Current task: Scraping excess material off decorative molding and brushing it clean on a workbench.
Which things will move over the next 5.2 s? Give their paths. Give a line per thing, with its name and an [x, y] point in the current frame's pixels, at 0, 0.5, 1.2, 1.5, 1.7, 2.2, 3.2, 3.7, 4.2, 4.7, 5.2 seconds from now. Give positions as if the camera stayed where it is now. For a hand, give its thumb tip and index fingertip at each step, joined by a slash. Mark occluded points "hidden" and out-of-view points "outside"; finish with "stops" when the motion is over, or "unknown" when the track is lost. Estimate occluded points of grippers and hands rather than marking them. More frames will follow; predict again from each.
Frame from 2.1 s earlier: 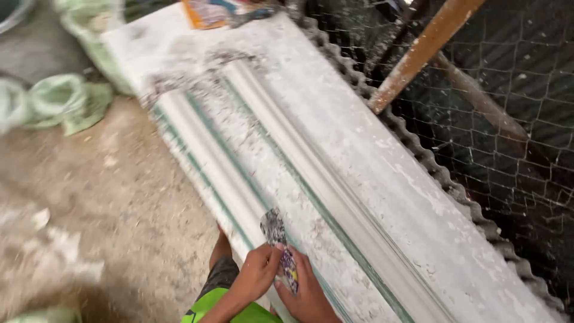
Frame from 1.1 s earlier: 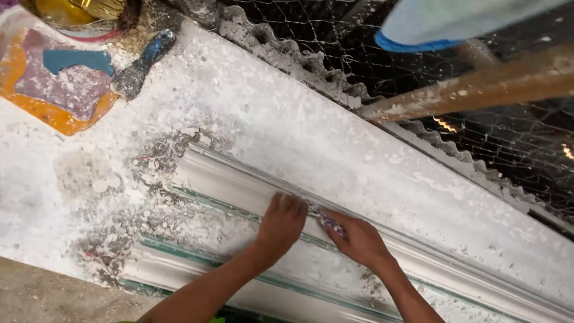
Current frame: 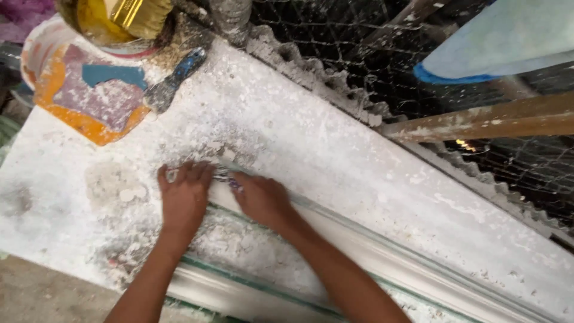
purple-handled putty knife: [226, 179] [243, 170] [231, 166] [294, 191] [369, 230] [259, 188] [398, 243] [281, 197] [401, 252] [361, 233] [451, 275]
left hand: [201, 183]/[213, 170] [233, 209]/[229, 196] [211, 175]/[215, 157] [284, 195]/[291, 186] [350, 238]/[361, 231] [210, 171]/[256, 194] [380, 252]/[389, 245] [231, 182]/[275, 202] [382, 241]/[399, 249] [337, 229]/[356, 236] [433, 268]/[447, 275]
right hand: [233, 192]/[230, 176] [249, 184]/[235, 183] [392, 304]/[408, 287] [395, 310]/[404, 296] [394, 309]/[404, 295] [385, 309]/[399, 295] [386, 306]/[400, 295] [388, 307]/[402, 296] [382, 306]/[398, 296] outside outside

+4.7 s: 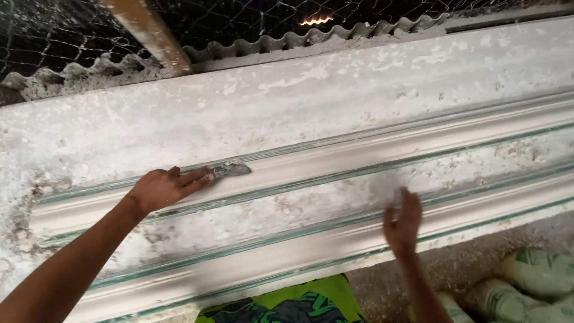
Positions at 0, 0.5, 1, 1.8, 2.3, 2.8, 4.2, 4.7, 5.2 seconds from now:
purple-handled putty knife: [215, 173] [335, 146] [334, 149] [349, 135] [321, 142] [430, 119] [430, 130] stops
left hand: [187, 185]/[207, 179] [310, 153]/[330, 149] [306, 159]/[327, 153] [338, 150]/[342, 138] [299, 153]/[308, 143] [422, 123]/[425, 118] [402, 140]/[429, 133] [401, 135]/[424, 133] [405, 140]/[429, 135]
right hand: [389, 203]/[401, 187] [417, 190]/[421, 172] [429, 191]/[433, 175] [433, 189]/[436, 174] [431, 191]/[437, 175] [430, 196]/[433, 177] [535, 166]/[536, 155] stops

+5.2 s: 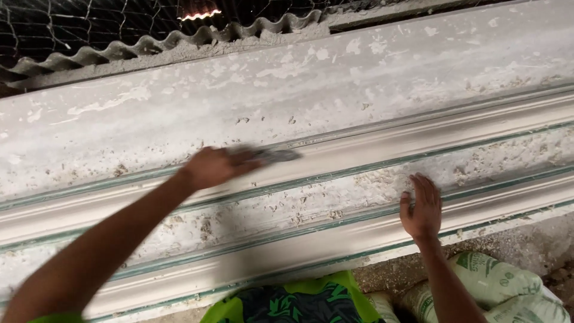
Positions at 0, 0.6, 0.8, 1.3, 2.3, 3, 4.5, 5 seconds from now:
purple-handled putty knife: [265, 156] [235, 153] [320, 132] [320, 139] [306, 148] [380, 135] [534, 91] [413, 117]
left hand: [236, 170]/[263, 164] [221, 166]/[229, 151] [305, 144]/[313, 131] [301, 153]/[308, 139] [274, 159]/[299, 154] [350, 150]/[376, 140] [507, 110]/[528, 93] [406, 129]/[406, 117]
right hand: [405, 192]/[411, 177] [403, 193]/[411, 177] [404, 192]/[411, 175] [451, 188]/[458, 168] [484, 179]/[489, 163] [480, 180]/[488, 164] outside outside

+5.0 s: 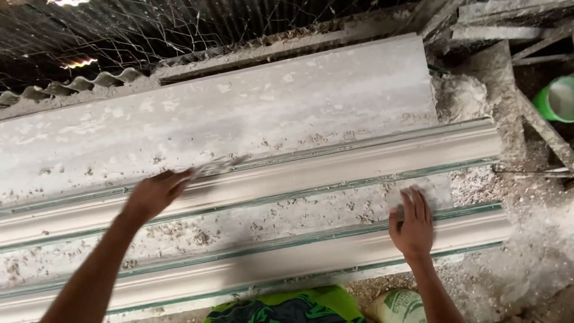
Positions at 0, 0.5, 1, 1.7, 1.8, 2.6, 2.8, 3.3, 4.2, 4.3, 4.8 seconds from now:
purple-handled putty knife: [202, 171] [349, 155] [277, 165] [330, 153] [329, 154] [318, 145] [335, 142] [308, 150] [335, 155] [339, 154] [342, 151]
left hand: [185, 185]/[194, 172] [335, 165]/[347, 157] [249, 174]/[271, 171] [302, 161]/[326, 157] [302, 164]/[325, 160] [300, 157]/[310, 145] [321, 150]/[329, 142] [289, 160]/[300, 152] [307, 160]/[328, 160] [312, 161]/[331, 160] [313, 158]/[334, 158]
right hand: [394, 208]/[401, 191] [397, 208]/[404, 191] [389, 208]/[398, 191] [425, 206]/[431, 188] [424, 206]/[430, 188] [418, 205]/[429, 185] [426, 198]/[437, 181] [455, 174]/[471, 167] [452, 169]/[469, 168] stops

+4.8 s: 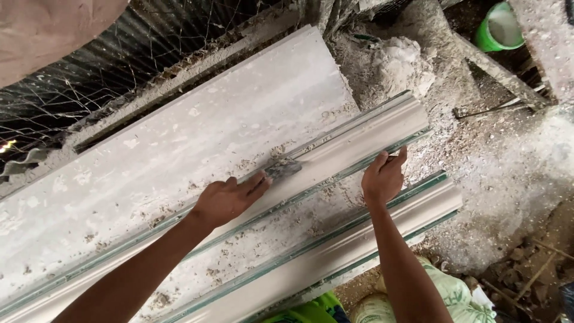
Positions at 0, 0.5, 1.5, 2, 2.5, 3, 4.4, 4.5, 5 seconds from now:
purple-handled putty knife: [271, 173] [272, 171] [290, 167] [338, 150] [408, 106] [323, 152] [417, 115] [429, 102] [289, 181]
left hand: [243, 189]/[264, 183] [245, 191]/[263, 184] [243, 190]/[272, 179] [285, 171]/[314, 157] [376, 120]/[393, 118] [277, 175]/[280, 157] [372, 147]/[385, 131] [398, 130]/[408, 113] [236, 205]/[260, 188]

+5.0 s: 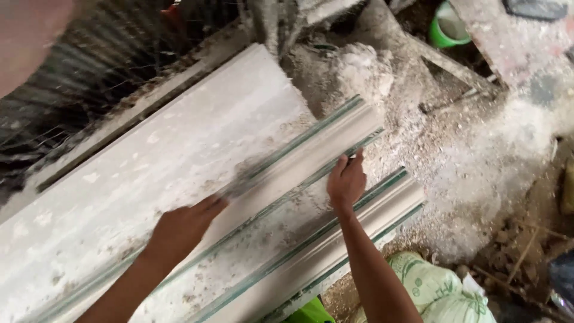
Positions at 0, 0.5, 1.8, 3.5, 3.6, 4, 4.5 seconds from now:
purple-handled putty knife: [229, 193] outside outside hidden hidden outside outside
left hand: [202, 223]/[225, 202] outside outside unknown
right hand: [344, 157]/[359, 150] [377, 136]/[385, 133] outside unknown

